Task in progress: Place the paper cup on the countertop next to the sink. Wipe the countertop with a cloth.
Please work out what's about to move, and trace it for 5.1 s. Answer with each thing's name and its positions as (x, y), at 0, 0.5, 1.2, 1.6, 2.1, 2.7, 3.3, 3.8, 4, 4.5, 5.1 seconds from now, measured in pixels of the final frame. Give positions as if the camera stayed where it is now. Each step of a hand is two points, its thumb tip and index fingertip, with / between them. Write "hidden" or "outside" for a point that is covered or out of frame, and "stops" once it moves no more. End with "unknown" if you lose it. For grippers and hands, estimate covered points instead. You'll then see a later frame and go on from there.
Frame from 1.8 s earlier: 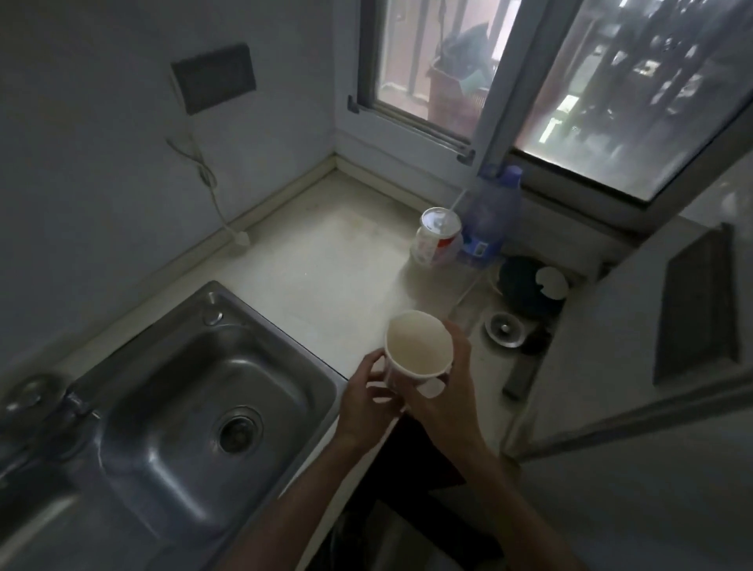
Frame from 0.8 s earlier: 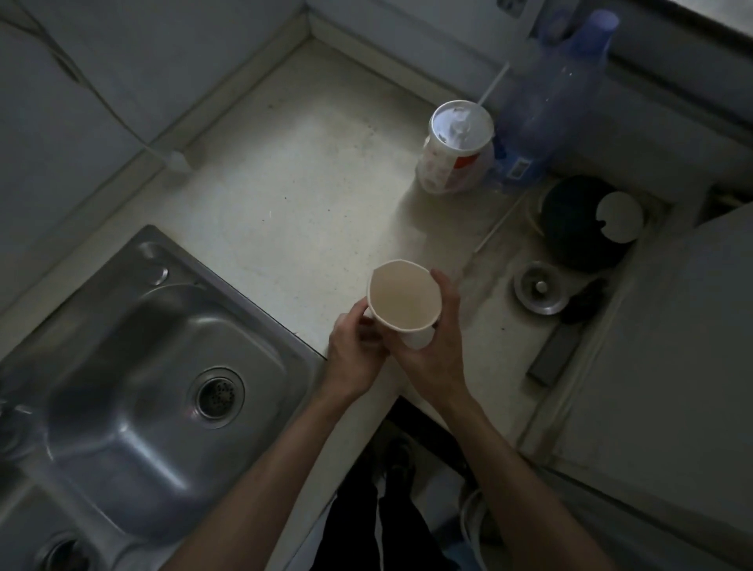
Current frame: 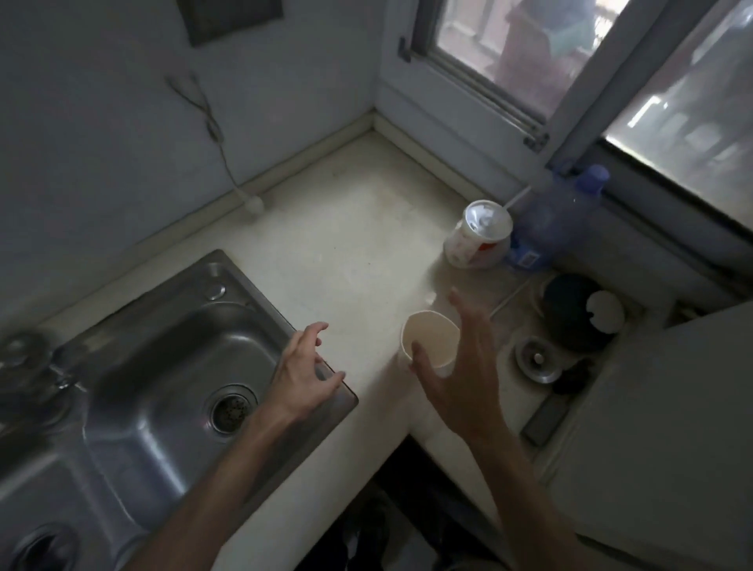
left hand: (345, 372)/(328, 324) (176, 440)/(119, 408) outside outside unknown
right hand: (416, 339)/(452, 292) (220, 417)/(193, 343) outside outside unknown

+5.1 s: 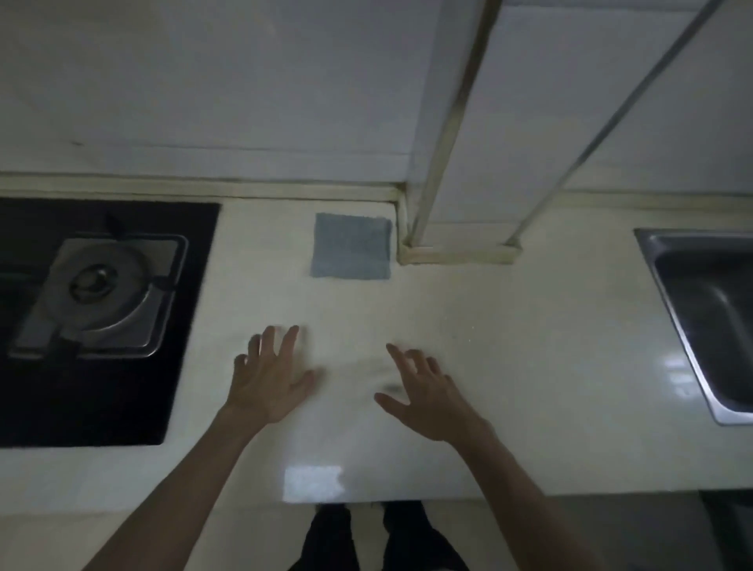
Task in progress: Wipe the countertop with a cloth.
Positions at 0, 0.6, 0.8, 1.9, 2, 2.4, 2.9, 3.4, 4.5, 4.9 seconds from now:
blue-grey cleaning cloth: (351, 246) (351, 246) (354, 246) (471, 308) (428, 306) (382, 397) (339, 344) (390, 402) (349, 378) (398, 402)
left hand: (317, 368)/(292, 325) (297, 364)/(281, 322) stops
right hand: (376, 392)/(391, 340) (325, 268)/(341, 232) (318, 251)/(327, 222) (431, 301)/(450, 272) (388, 309)/(402, 276) (345, 421)/(350, 375) (299, 365)/(306, 323) (353, 421)/(360, 377) (309, 396)/(320, 353) (362, 416)/(372, 371)

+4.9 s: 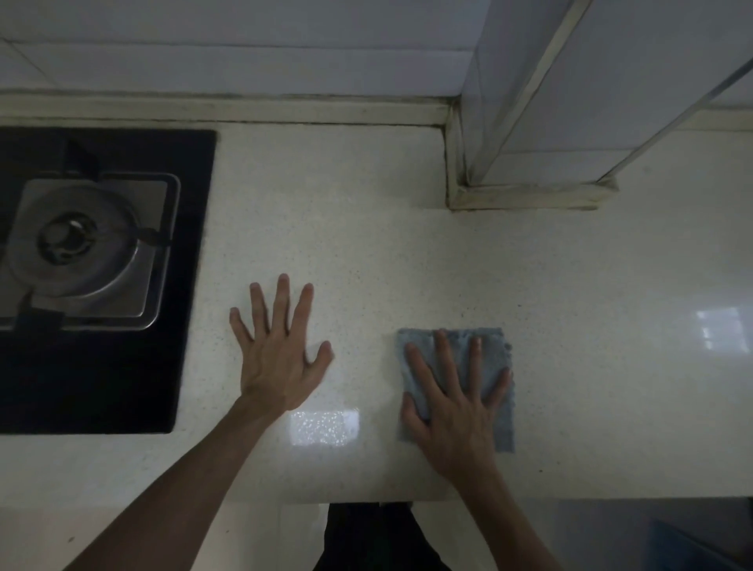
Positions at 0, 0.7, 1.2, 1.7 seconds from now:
blue-grey cleaning cloth: (454, 389) (375, 220) (386, 180) (382, 182)
right hand: (406, 400)/(418, 346) (331, 237)/(339, 190) (342, 190)/(354, 148) (365, 268)/(380, 220)

